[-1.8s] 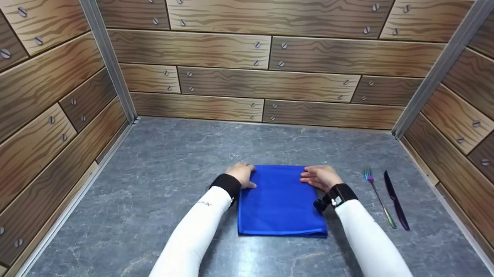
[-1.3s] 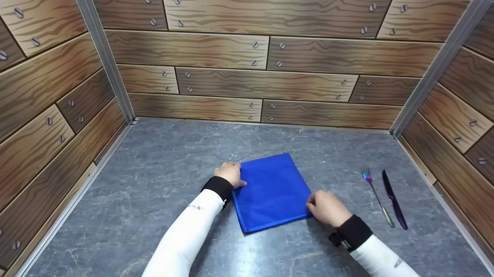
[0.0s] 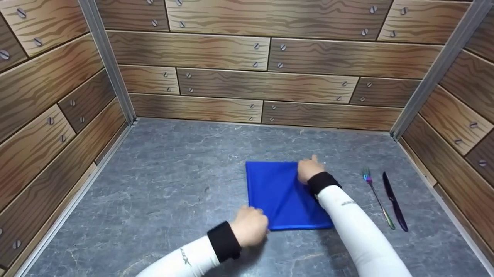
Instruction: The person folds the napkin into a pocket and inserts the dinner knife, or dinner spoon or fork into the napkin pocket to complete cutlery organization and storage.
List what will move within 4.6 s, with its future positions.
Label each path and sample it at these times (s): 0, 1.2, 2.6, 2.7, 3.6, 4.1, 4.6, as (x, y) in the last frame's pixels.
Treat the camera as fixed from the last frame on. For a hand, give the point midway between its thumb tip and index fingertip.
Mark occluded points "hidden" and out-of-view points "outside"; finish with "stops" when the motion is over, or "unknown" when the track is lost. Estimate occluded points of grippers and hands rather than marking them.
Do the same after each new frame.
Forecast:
blue cloth napkin: (286, 195) (276, 186) (281, 186) (281, 186) (280, 186) (290, 190) (294, 191)
left hand: (271, 230) (304, 237) (255, 187) (253, 190) (247, 195) (257, 199) (261, 201)
right hand: (306, 175) (276, 167) (337, 180) (337, 181) (331, 184) (342, 189) (345, 183)

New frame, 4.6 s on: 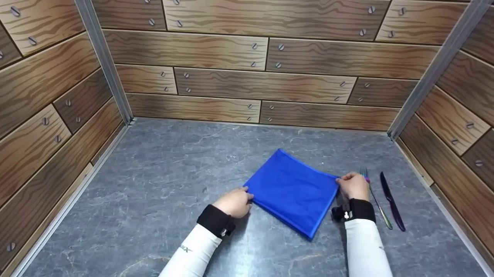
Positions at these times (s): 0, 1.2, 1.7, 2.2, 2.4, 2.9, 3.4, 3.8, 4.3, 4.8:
blue cloth napkin: (292, 191) (298, 185) (295, 186) (293, 190) (294, 189) (293, 189) (291, 201) (288, 192) stops
left hand: (259, 201) (260, 201) (253, 205) (251, 202) (248, 197) (255, 197) (256, 201) stops
right hand: (343, 183) (271, 192) (275, 200) (268, 203) (269, 200) (269, 202) (272, 182) (278, 170) (281, 167) (282, 166)

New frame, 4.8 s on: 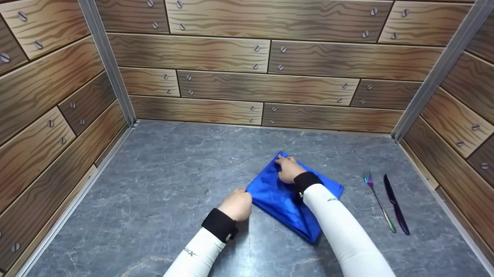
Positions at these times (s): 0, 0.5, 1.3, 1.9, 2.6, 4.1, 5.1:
right hand: (284, 169) (286, 170) (286, 170) (289, 200) (312, 231) (298, 247) (305, 240)

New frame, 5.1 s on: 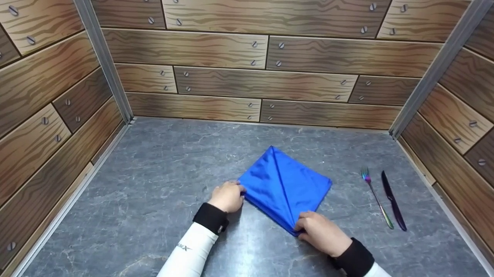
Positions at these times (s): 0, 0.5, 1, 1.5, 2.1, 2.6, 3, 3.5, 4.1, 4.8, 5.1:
blue cloth napkin: (284, 188) (284, 187) (286, 183) (287, 181) (288, 185) (287, 186) (285, 213) (272, 217) (272, 215) (272, 214) (274, 211)
left hand: (252, 196) (252, 197) (253, 199) (252, 195) (255, 183) (251, 172) (247, 175) (247, 181) (251, 175) stops
right hand: (303, 237) (305, 228) (313, 213) (320, 206) (335, 195) (344, 186) (352, 188) (315, 182) stops

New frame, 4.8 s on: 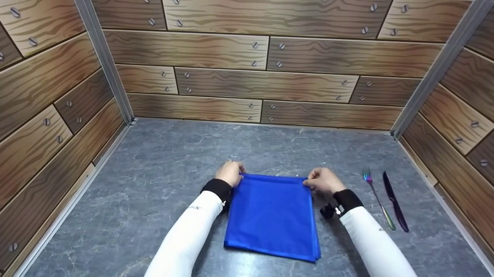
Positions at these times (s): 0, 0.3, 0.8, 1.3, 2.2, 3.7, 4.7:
blue cloth napkin: (273, 215) (275, 212) (275, 213) (274, 212) (274, 194) (273, 189) (273, 188)
left hand: (251, 178) (250, 177) (246, 176) (251, 174) (256, 172) (253, 207) (256, 214)
right hand: (312, 185) (314, 183) (313, 186) (310, 177) (304, 166) (302, 201) (297, 204)

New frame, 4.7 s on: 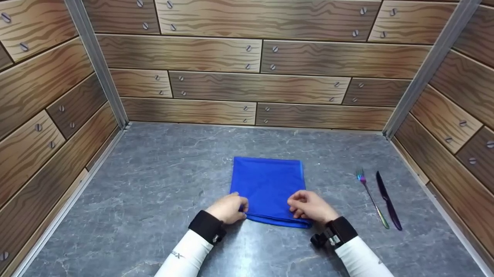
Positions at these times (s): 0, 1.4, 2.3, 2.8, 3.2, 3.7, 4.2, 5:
left hand: (252, 216) (252, 202) (246, 202) (242, 205) (242, 200) (242, 197) (241, 194) (237, 196)
right hand: (293, 206) (295, 212) (295, 211) (306, 216) (307, 208) (304, 205) (311, 209) (309, 207)

